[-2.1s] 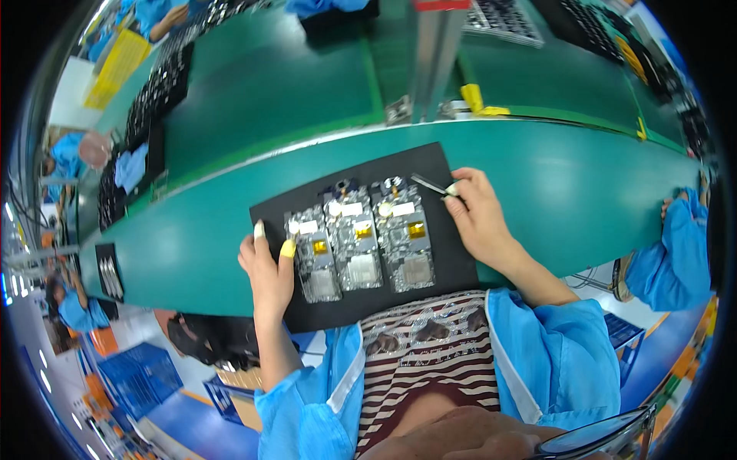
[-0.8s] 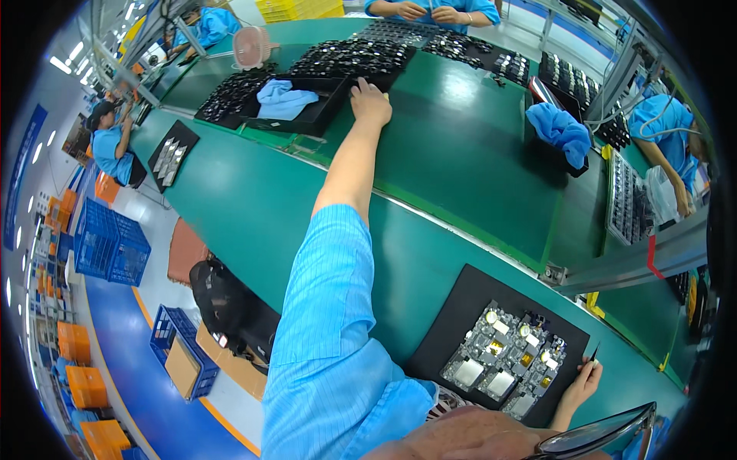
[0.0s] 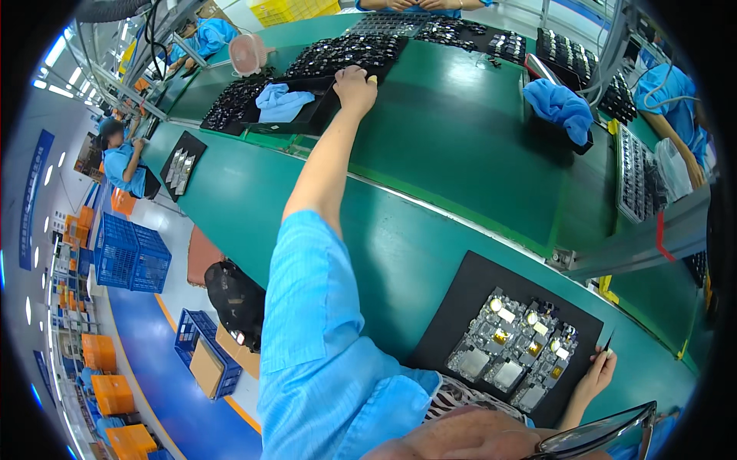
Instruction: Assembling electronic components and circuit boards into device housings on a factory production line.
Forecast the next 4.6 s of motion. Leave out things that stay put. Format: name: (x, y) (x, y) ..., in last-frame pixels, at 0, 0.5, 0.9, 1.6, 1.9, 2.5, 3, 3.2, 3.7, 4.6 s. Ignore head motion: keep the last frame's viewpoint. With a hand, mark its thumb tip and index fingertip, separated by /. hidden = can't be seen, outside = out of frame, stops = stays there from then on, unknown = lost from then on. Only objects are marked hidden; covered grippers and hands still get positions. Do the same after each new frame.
metal tweezers: (606, 346) (610, 336) (605, 330) (526, 327) (525, 324) (523, 319) (524, 316) (524, 316) (525, 315) (529, 312)
small dark component with flex cable: hidden (458, 206) (452, 266) (510, 290) (515, 295) stops
left hand: (371, 83)/(361, 75) (450, 211)/(453, 197) (440, 267)/(450, 251) (498, 287)/(507, 279) (504, 287)/(514, 281) stops
right hand: (603, 353)/(598, 351) (603, 346)/(599, 342) (601, 342)/(597, 333) (532, 342)/(537, 333) (533, 339)/(537, 332) (534, 335)/(539, 331) (535, 331)/(539, 326) (535, 330)/(539, 326) (537, 328)/(540, 324) (541, 321)/(543, 314)

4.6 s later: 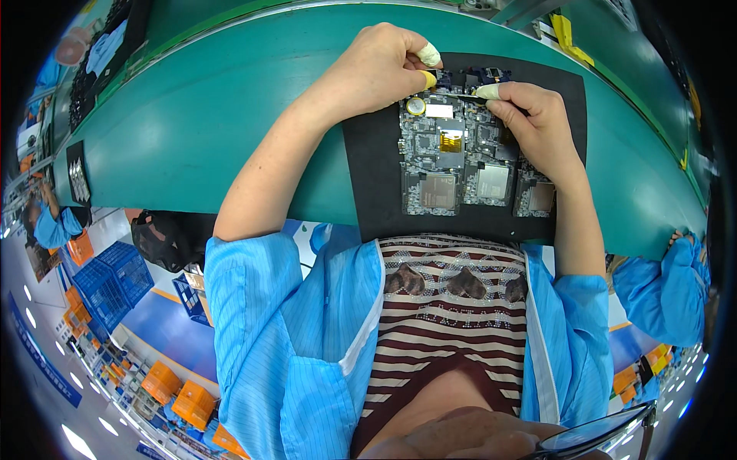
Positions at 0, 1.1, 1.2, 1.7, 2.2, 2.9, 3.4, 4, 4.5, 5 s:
metal tweezers: (470, 97) (471, 103) (472, 103) (472, 108) (472, 107) (472, 106) (474, 109) (471, 117) (466, 119) (463, 117)
small dark component with flex cable: (441, 79) (443, 86) (443, 88) (443, 92) stops
left hand: (424, 76)/(431, 67) (429, 86)/(432, 74) (429, 88)/(432, 76) (425, 93)/(431, 80) (425, 96)/(431, 84) unknown
right hand: (493, 104)/(492, 96) (495, 105)/(494, 99) (495, 106)/(495, 100) (493, 113)/(493, 105) (496, 116)/(496, 104) (497, 112)/(496, 101) (498, 114)/(496, 104) (502, 133)/(502, 125) (500, 134)/(500, 126) (507, 139)/(494, 127)

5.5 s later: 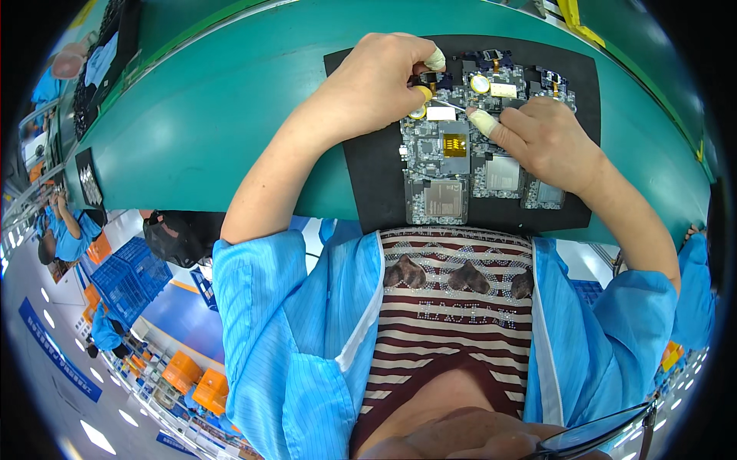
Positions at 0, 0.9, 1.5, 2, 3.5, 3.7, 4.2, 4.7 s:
metal tweezers: (456, 107) (456, 110) (457, 108) (457, 109) (456, 108) (457, 110) (456, 101) outside
left hand: (421, 86)/(432, 64) (420, 90)/(426, 66) (422, 92)/(427, 69) (419, 92)/(427, 69) (421, 90)/(428, 68) (420, 91)/(428, 70) (423, 86)/(431, 63) (410, 101)/(406, 44)
right hand: (509, 141)/(482, 117) (505, 137)/(480, 115) (503, 136)/(482, 118) (506, 139)/(479, 113) (505, 142)/(475, 111) (505, 144)/(477, 114) (503, 140)/(476, 110) (459, 1)/(449, 4)

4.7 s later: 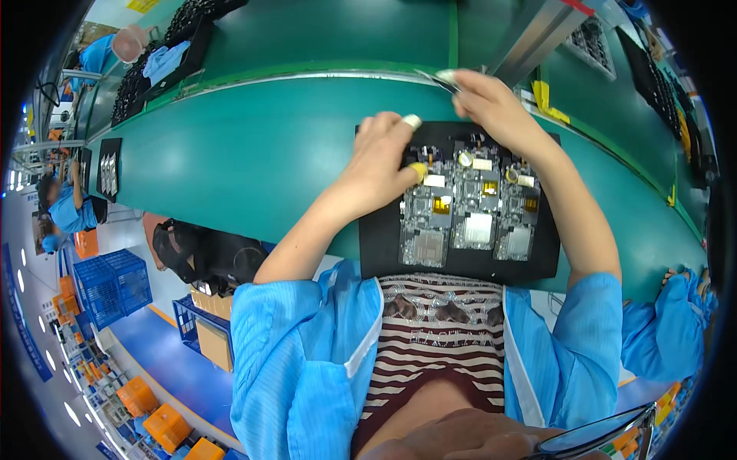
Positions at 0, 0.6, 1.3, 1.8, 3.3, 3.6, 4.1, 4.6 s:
circuit board: (427, 214) (427, 214) (422, 203) (416, 201) (444, 233) (443, 232) (450, 228) (449, 226)
small dark component with flex cable: (427, 153) (427, 153) (433, 155) (436, 160) (484, 204) (482, 202) (479, 190) (476, 188)
left hand: (412, 168)/(415, 124) (409, 204)/(387, 165) (437, 224)/(423, 187) (422, 231)/(410, 192) (423, 225)/(434, 219) (422, 223)/(433, 215) (427, 218)/(436, 209) (422, 217)/(431, 203)
right hand: (456, 94)/(449, 96) (498, 140)/(492, 114) (494, 160)/(488, 136) (506, 163)/(499, 142) (486, 197)/(464, 188) (485, 195)/(464, 185) (487, 191)/(466, 171) (485, 190)/(467, 170)

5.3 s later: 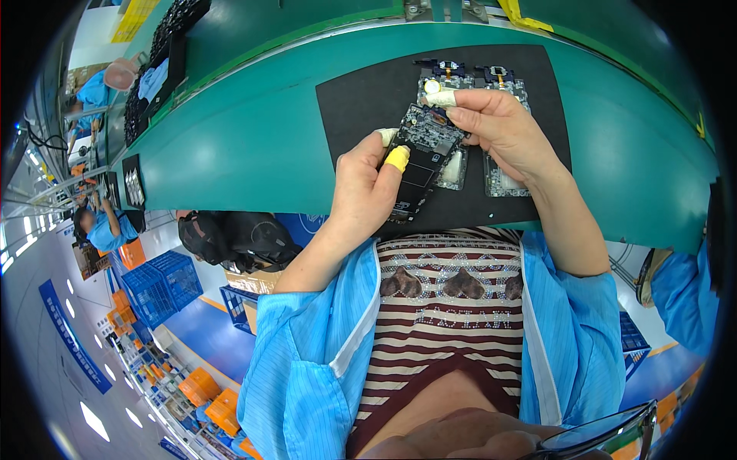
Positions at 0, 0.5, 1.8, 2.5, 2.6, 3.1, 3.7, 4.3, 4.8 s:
black foam mat: (446, 141) (446, 141) (443, 145) (411, 151) stops
circuit board: (419, 160) (418, 156) (373, 140) (321, 134) stops
circuit board: (448, 131) (448, 131) (441, 134) (400, 122) (390, 123) (416, 179) (421, 177) stops
circuit board: (507, 137) (507, 137) (506, 141) (460, 155) stops
small dark component with flex cable: (441, 114) (440, 111) (383, 84) (339, 86) stops
left hand: (400, 154)/(401, 158) (396, 153)/(398, 154) (358, 118)/(351, 102) (410, 147)/(398, 116) (393, 142)/(388, 116) (409, 164)/(420, 151) (411, 160)/(421, 153) (409, 161)/(419, 154) (410, 160)/(408, 163)
right hand: (449, 114)/(430, 102) (449, 114)/(431, 101) (525, 104)/(526, 75) (527, 147)/(537, 112) (526, 137)/(535, 101) (467, 115)/(440, 117) (469, 124)/(444, 116) (466, 128)/(443, 119) (463, 130)/(441, 120)

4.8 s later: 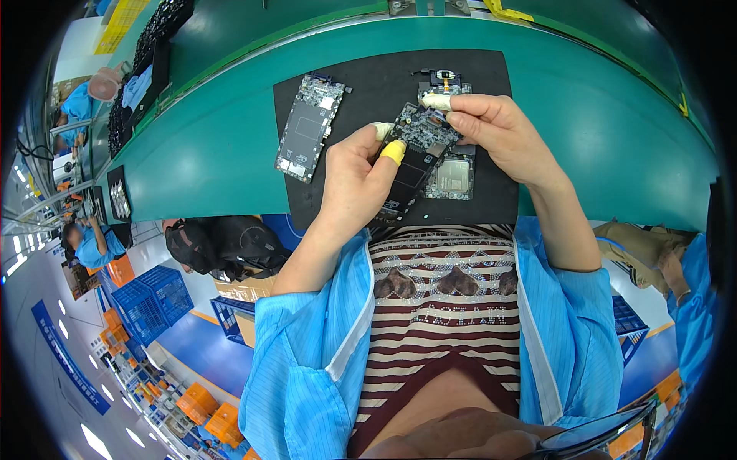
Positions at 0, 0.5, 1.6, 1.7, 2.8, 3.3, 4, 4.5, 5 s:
circuit board: (413, 161) (414, 159) (409, 162) (409, 162) (368, 126) (359, 131) stops
circuit board: (450, 145) (450, 145) (450, 145) (450, 145) (450, 145) (409, 126) (438, 164) stops
left hand: (398, 150)/(397, 153) (399, 145)/(394, 150) (394, 145)/(396, 146) (394, 144)/(396, 145) (377, 124)/(352, 89) (387, 140)/(385, 124) (424, 160)/(432, 141) (426, 156)/(431, 151) (423, 153)/(426, 151)
right hand: (449, 116)/(427, 108) (447, 115)/(428, 110) (440, 133)/(434, 132) (439, 133)/(435, 133) (506, 132)/(497, 102) (464, 157)/(444, 106) (473, 119)/(449, 111) stops

